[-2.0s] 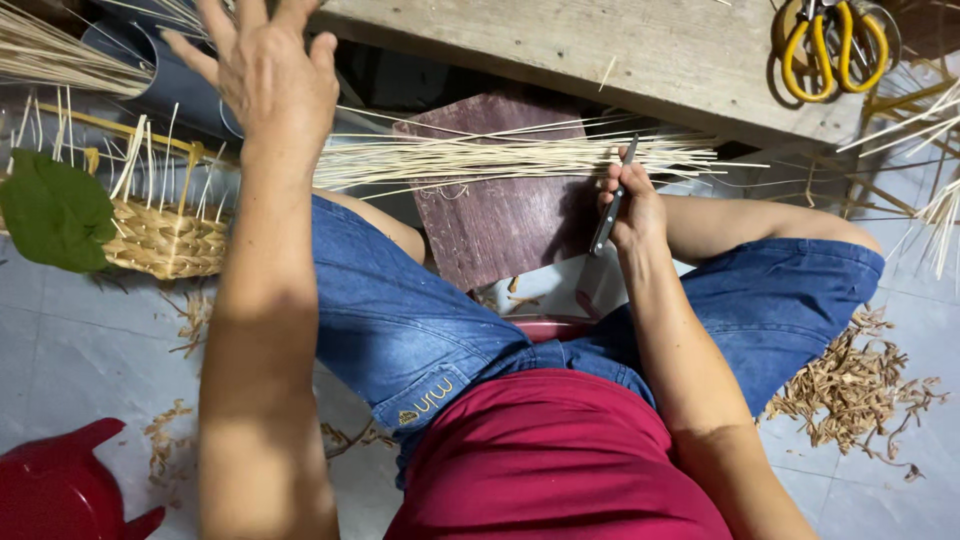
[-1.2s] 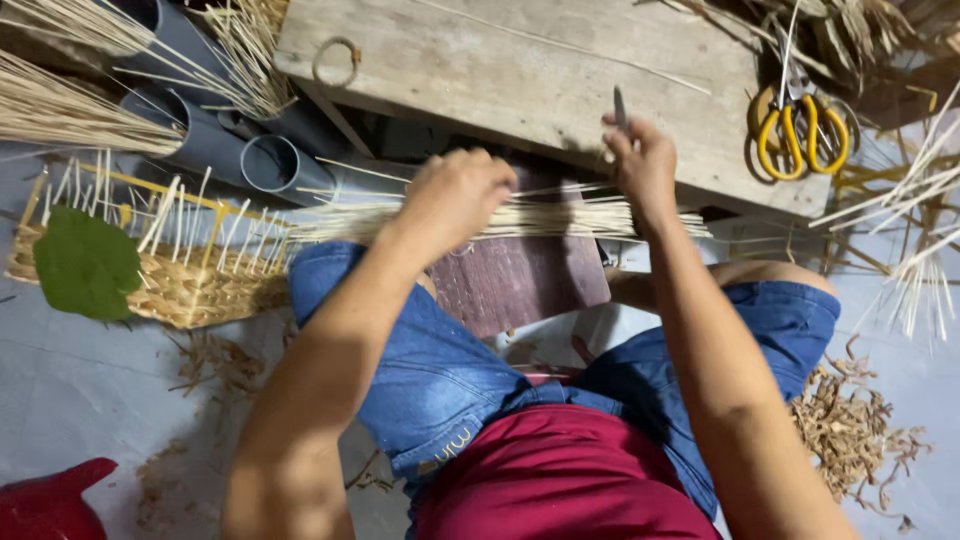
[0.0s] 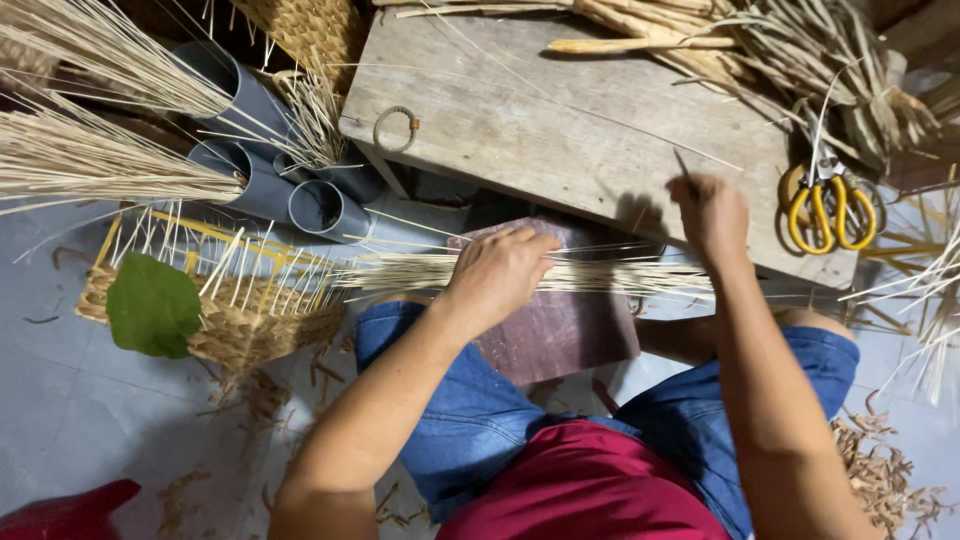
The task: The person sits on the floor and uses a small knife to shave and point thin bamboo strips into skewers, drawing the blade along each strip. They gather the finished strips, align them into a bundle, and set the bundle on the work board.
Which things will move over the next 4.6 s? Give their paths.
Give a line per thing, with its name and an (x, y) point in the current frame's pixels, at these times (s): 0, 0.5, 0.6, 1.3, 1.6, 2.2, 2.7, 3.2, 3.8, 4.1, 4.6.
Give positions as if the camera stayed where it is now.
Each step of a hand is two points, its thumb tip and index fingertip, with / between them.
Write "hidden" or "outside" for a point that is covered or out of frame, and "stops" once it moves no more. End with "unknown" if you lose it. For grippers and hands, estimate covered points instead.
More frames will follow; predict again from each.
small black-handled knife: (690, 180) (599, 295) (604, 289) (623, 309) (697, 277) (744, 289) (684, 293) (809, 262) (649, 284) (756, 259) (695, 306)
single thin bamboo strip: (552, 102) (533, 198) (535, 205) (564, 286) (551, 294) (510, 276) (562, 293) (528, 288) (548, 299) (528, 303) (468, 168)
left hand: (551, 263)/(549, 252) (565, 208)/(572, 199) (550, 209)/(556, 193) (554, 297)/(566, 297) (482, 337)/(497, 342) (479, 310)/(495, 314) (530, 314)/(538, 326) (464, 320)/(474, 330) (523, 317)/(531, 329) (483, 328)/(490, 342) (478, 180)/(487, 166)
right hand: (674, 185)/(672, 185) (579, 298)/(574, 294) (592, 291)/(583, 278) (606, 269)/(586, 243) (698, 236)/(677, 212) (747, 235)/(735, 207) (680, 249)/(660, 235) (834, 208)/(827, 185) (643, 254)/(628, 234) (770, 214)/(763, 196) (697, 259)/(678, 239)

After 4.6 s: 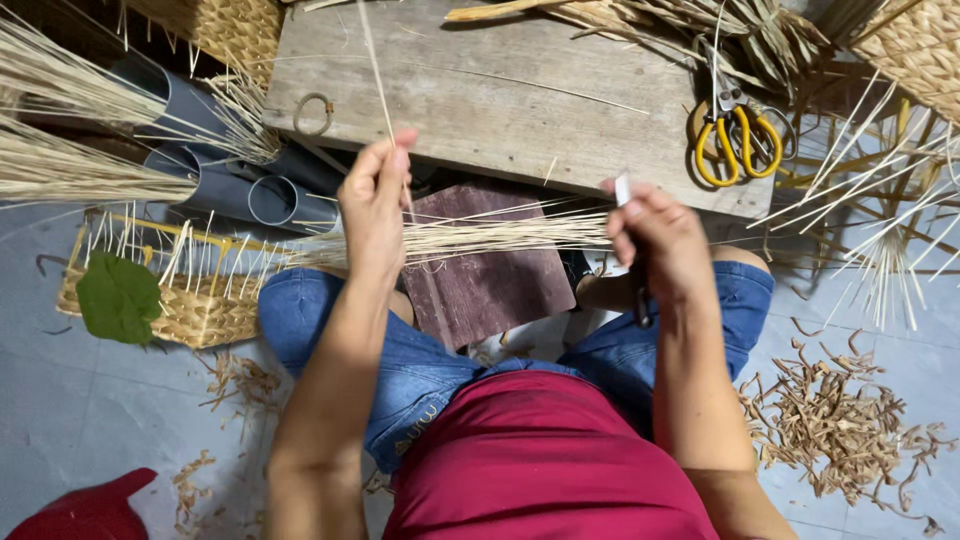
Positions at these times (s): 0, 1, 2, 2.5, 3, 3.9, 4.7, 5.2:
small black-handled knife: (633, 252) (584, 248) (575, 256) (668, 223) (722, 224) (645, 226) (661, 259) (658, 242)
single thin bamboo strip: (393, 143) (556, 205) (508, 241) (484, 260) (472, 251) stops
left hand: (403, 153)/(412, 139) (468, 242)/(509, 233) (490, 250)/(497, 250) (460, 271)/(469, 272) (430, 269)/(439, 267) (425, 271)/(433, 271) (436, 269)/(445, 271) (425, 271)/(433, 272)
right hand: (628, 206)/(610, 189) (583, 206)/(573, 180) (566, 216)/(554, 199) (684, 177)/(675, 158) (742, 172)/(740, 151) (650, 188)/(678, 139) (677, 208)/(689, 169) (670, 195)/(668, 158)

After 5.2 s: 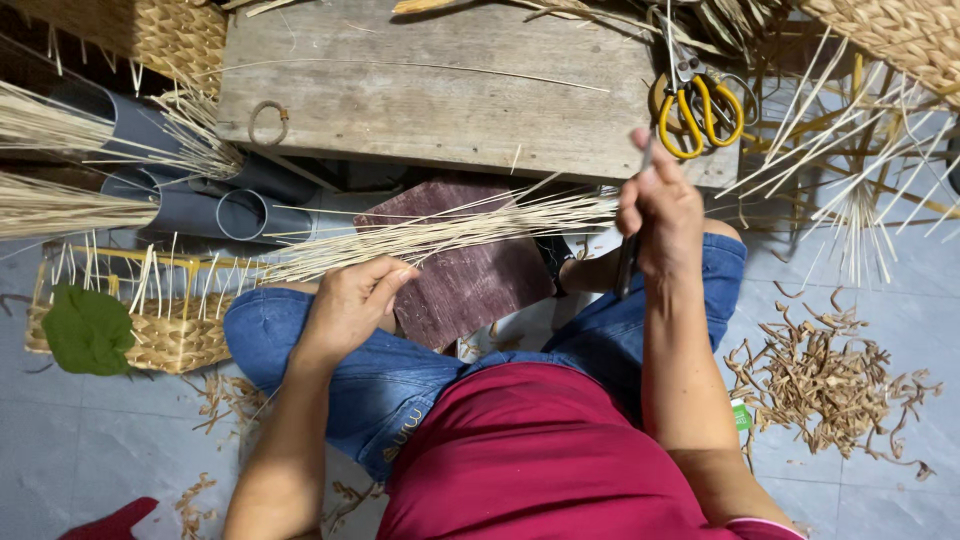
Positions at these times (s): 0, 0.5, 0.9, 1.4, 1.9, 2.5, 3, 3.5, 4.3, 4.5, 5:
small black-handled knife: (634, 219) (673, 213) (581, 238) (621, 233) (692, 226) (677, 249) (631, 264) (600, 270) (546, 251) (557, 240) (675, 228)
single thin bamboo strip: (450, 245) (440, 251) (442, 251) (434, 246) (419, 223) (460, 210) hidden hidden hidden hidden hidden
single thin bamboo strip: (414, 64) (414, 64) (414, 64) (414, 64) (414, 64) (414, 64) (414, 64) (400, 54) (466, 215) (466, 224) (435, 231)
left hand: (405, 272)/(413, 271) (408, 270)/(412, 267) (439, 257)/(438, 253) (434, 244)/(434, 240) (401, 229)/(409, 226) (484, 214)/(480, 209) (430, 70)/(435, 60) (421, 70)/(423, 57) (469, 230)/(466, 226) (461, 242)/(462, 237) (425, 239)/(426, 239)
right hand: (641, 171)/(636, 133) (691, 153)/(686, 132) (570, 205)/(557, 182) (620, 190)/(607, 180) (713, 182)/(704, 166) (687, 205)/(671, 191) (620, 237)/(606, 226) (588, 244)/(572, 230) (534, 234)/(523, 195) (545, 215)/(530, 190) (689, 186)/(687, 156)

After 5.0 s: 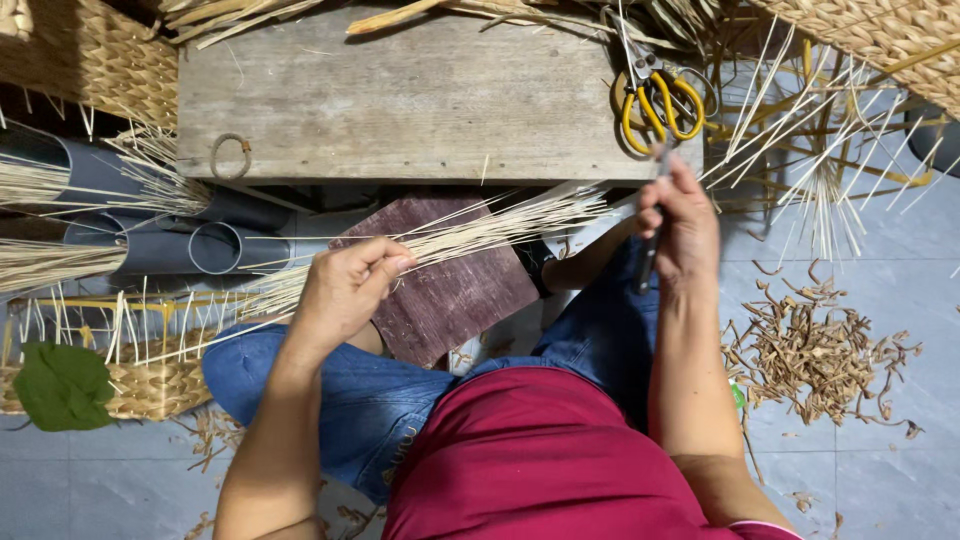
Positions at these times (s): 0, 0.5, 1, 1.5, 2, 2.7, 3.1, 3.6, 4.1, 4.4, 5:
small black-handled knife: (653, 219) (548, 249) (569, 244) (696, 214) (572, 236) (701, 214) (549, 251) (695, 209) (535, 249) (590, 223) (659, 212)
single thin bamboo strip: (413, 258) (451, 234) (453, 246) (421, 246) (441, 246) (414, 239) (477, 232) (436, 246) (468, 241) (467, 243) (304, 161)
left hand: (405, 257)/(407, 256) (446, 241)/(445, 242) (447, 249)/(445, 250) (409, 253)/(411, 256) (426, 251)/(425, 253) (402, 244)/(406, 247) (478, 234)/(473, 235) (435, 244)/(434, 250) (494, 220)/(494, 224) (481, 236)/(479, 243) (291, 100)/(308, 96)
right hand: (662, 177)/(657, 148) (533, 226)/(518, 193) (559, 222)/(543, 191) (700, 168)/(707, 128) (561, 212)/(548, 178) (710, 173)/(716, 137) (536, 231)/(520, 199) (708, 161)/(706, 133) (518, 231)/(502, 204) (583, 192)/(568, 168) (663, 174)/(654, 148)

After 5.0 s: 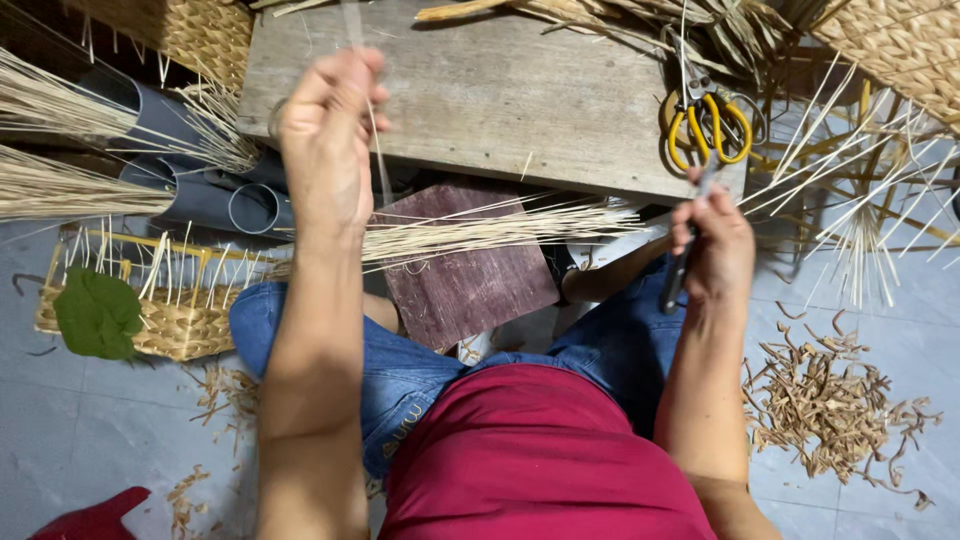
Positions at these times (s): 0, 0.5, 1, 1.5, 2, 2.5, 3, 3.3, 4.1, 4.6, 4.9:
small black-handled knife: (687, 237) (551, 271) (554, 250) (587, 234) (720, 216) (565, 244) (551, 246) (600, 228) (631, 185) (633, 102) (640, 89)
bundle of thin bamboo strips: (458, 235) (458, 235) (458, 235) (458, 235) (458, 235) (458, 235) (458, 235) (458, 235) (458, 235) (447, 212) (452, 215)
single thin bamboo strip: (369, 105) (387, 174) (521, 198) (490, 220) (461, 226) (500, 224) (497, 226) (474, 244) (428, 237) hidden hidden
left hand: (353, 69)/(369, 68) (458, 171)/(459, 165) (476, 225)/(475, 208) (464, 228)/(465, 230) (425, 241)/(430, 242) (485, 244)/(480, 226) (482, 240)/(483, 250) (449, 251)/(453, 263) (442, 238)/(440, 237) (487, 252)/(476, 196) (478, 252)/(467, 227)
right hand: (696, 199)/(691, 174) (536, 254)/(527, 205) (547, 225)/(538, 193) (580, 207)/(571, 182) (734, 176)/(742, 144) (550, 224)/(535, 197) (540, 226)/(528, 202) (595, 204)/(584, 178) (620, 162)/(615, 144) (637, 109)/(630, 90) (643, 93)/(640, 79)

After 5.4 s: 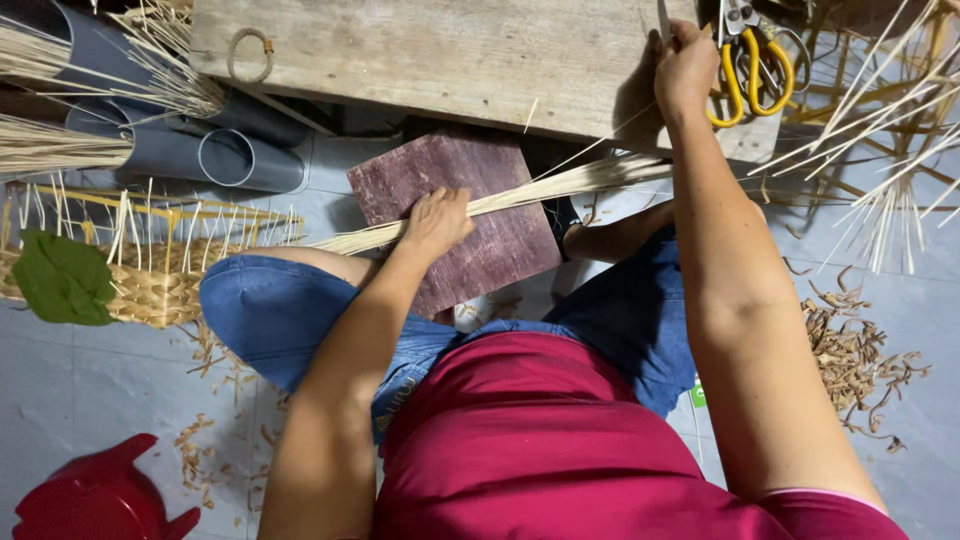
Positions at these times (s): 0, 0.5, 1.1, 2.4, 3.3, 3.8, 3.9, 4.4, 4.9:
small black-handled knife: (665, 33) (659, 80) stops
bundle of thin bamboo strips: (473, 207) (448, 137) (344, 283) (336, 214) (367, 207) (445, 224) (444, 226) (480, 200) (479, 174)
left hand: (476, 210)/(468, 188) (393, 175)/(403, 180) (423, 107)/(420, 106) (250, 63)/(283, 44) (362, 44)/(403, 52) (488, 121)/(507, 131) (483, 123)/(498, 136) (499, 119)/(513, 109) (503, 121)/(505, 119)
right hand: (668, 23)/(664, 1) (743, 16)/outside (584, 128)/(580, 108) (793, 188)/(827, 153) (512, 162)/(513, 123) (478, 183)/(481, 212) (468, 194)/(472, 224) (475, 100)/(456, 85) (468, 107)/(456, 118)

